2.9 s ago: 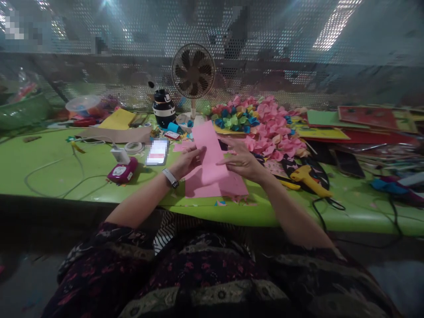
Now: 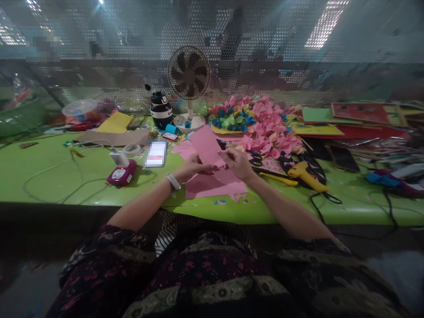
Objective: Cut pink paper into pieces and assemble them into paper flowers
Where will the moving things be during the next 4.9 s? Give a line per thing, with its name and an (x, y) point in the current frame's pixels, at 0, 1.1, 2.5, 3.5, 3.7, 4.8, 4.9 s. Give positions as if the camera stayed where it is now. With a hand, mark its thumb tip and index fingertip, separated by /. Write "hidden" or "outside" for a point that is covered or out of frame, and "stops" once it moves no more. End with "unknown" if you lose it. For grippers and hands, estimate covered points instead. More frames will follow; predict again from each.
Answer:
small pink paper strip: (207, 147) (207, 147) (212, 154) (202, 157) (203, 159) (204, 154) (204, 155)
yellow and black utility knife: (280, 179) (280, 179) (280, 179) (265, 172) (261, 169) (235, 166) (235, 165)
left hand: (217, 166)/(214, 165) (216, 168)/(214, 163) (211, 163)/(208, 155) (202, 164)/(200, 156) (201, 165)/(199, 159) (201, 156)/(196, 143) (201, 153)/(197, 145)
right hand: (217, 153)/(224, 159) (212, 164)/(218, 165) (215, 160)/(223, 163) (271, 176)/(267, 172) (268, 176)/(266, 172) (234, 171)/(233, 166) (232, 170)/(232, 164)

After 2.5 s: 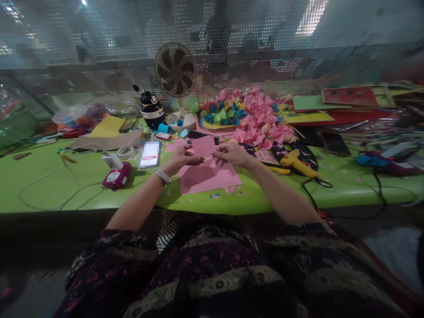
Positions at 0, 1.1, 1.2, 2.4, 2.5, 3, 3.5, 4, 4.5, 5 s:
small pink paper strip: (204, 149) (196, 154) (197, 155) (197, 151) (197, 152) (198, 153) (195, 149) stops
yellow and black utility knife: (276, 170) (258, 163) (253, 160) (227, 159) (227, 158) (225, 156) (226, 156) (227, 157) (225, 158) (219, 160)
left hand: (203, 159)/(201, 151) (196, 160)/(194, 153) (195, 161)/(193, 156) (195, 152)/(189, 140) (194, 150)/(190, 142) (202, 153)/(198, 151) (198, 146)/(195, 149) (195, 145)/(193, 148) stops
right hand: (208, 155)/(216, 157) (265, 167)/(261, 163) (262, 167)/(260, 163) (228, 165)/(227, 160) (225, 164)/(226, 158) (224, 161)/(223, 157) (224, 162)/(222, 154) (225, 161)/(222, 156) (223, 162)/(220, 157) (221, 165)/(219, 161)

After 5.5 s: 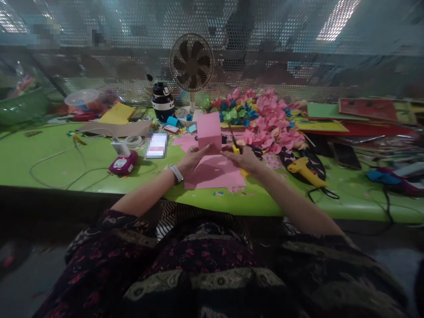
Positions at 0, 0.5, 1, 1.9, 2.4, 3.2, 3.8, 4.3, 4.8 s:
small pink paper strip: (209, 133) (208, 144) (204, 138) (206, 143) (206, 143) (207, 143) (211, 149) stops
yellow and black utility knife: (237, 150) (233, 145) (234, 151) (223, 160) (229, 167) stops
left hand: (211, 144)/(212, 145) (206, 146)/(205, 144) (204, 143)/(199, 142) (206, 143)/(197, 146) (206, 145)/(200, 145) (205, 142)/(197, 146) (208, 140)/(213, 145) (216, 153)/(215, 154) (214, 153)/(217, 152)
right hand: (221, 154)/(226, 154) (228, 144)/(231, 153) (226, 150)/(231, 152) (224, 158)/(224, 162) (233, 157)/(238, 164) (222, 151)/(217, 140) (216, 150)/(222, 155) stops

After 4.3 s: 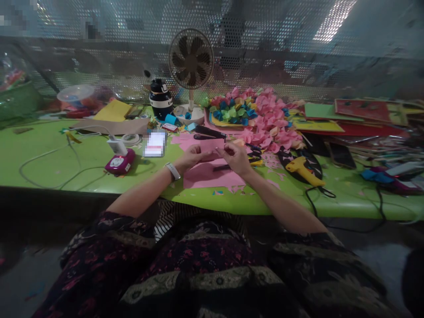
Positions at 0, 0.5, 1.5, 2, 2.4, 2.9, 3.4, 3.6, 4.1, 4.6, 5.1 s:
small pink paper strip: (211, 148) (211, 149) (213, 152) (212, 147) (209, 147) (216, 145) (208, 147) (201, 139) stops
yellow and black utility knife: (228, 167) (228, 167) (228, 167) (228, 167) (228, 167) (228, 167) (228, 167) (228, 167) (234, 151) (238, 143) (239, 143)
left hand: (216, 152)/(215, 153) (214, 152)/(216, 151) (219, 158)/(216, 161) (216, 158)/(214, 158) (215, 159)/(213, 156) (205, 147)/(203, 144) (208, 149)/(203, 148) (202, 141)/(196, 142) (200, 138)/(193, 144) (200, 139)/(195, 144) (200, 140)/(197, 144)
right hand: (215, 148)/(225, 155) (215, 149)/(223, 155) (221, 144)/(224, 149) (215, 153)/(222, 160) (213, 153)/(221, 161) (222, 148)/(226, 157) (217, 159)/(221, 162) (235, 160)/(232, 159) (238, 158)/(232, 151) (242, 150)/(236, 142) (241, 149)/(236, 141)

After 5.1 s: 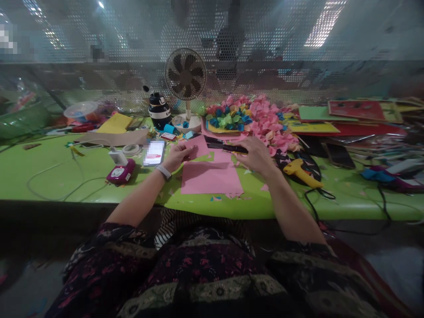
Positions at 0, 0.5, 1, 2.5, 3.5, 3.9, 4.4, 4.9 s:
yellow and black utility knife: (234, 148) (234, 149) (234, 148) (228, 155) (224, 156) (221, 159) (216, 163) (232, 148)
right hand: (237, 154)/(231, 147) (237, 154)/(230, 146) (237, 153)/(231, 144) (232, 156)/(222, 150) (227, 159)/(219, 152) (222, 161)/(214, 155) (222, 165)/(213, 159) (236, 153)/(229, 142)

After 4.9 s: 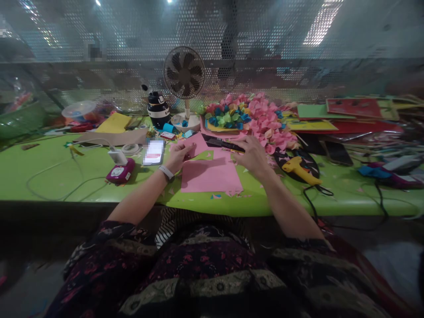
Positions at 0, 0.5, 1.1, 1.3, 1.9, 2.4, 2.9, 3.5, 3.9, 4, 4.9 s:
yellow and black utility knife: (231, 147) (232, 146) (231, 147) (230, 148) (231, 147) (230, 149) (221, 163) (220, 165) (229, 154) (235, 147) (227, 152)
left hand: (197, 144)/(190, 150) (197, 144)/(191, 150) (197, 144)/(190, 150) (196, 144)/(190, 150) (196, 144)/(191, 150) (196, 144)/(191, 149) (191, 139)/(188, 141) (195, 143)/(192, 146) stops
right hand: (235, 152)/(228, 141) (235, 152)/(228, 142) (235, 152)/(228, 142) (234, 152)/(227, 142) (235, 153)/(229, 142) (234, 153)/(228, 143) (225, 167)/(216, 159) (227, 171)/(212, 161) (228, 161)/(225, 153) (234, 155)/(230, 145) (229, 157)/(223, 149)

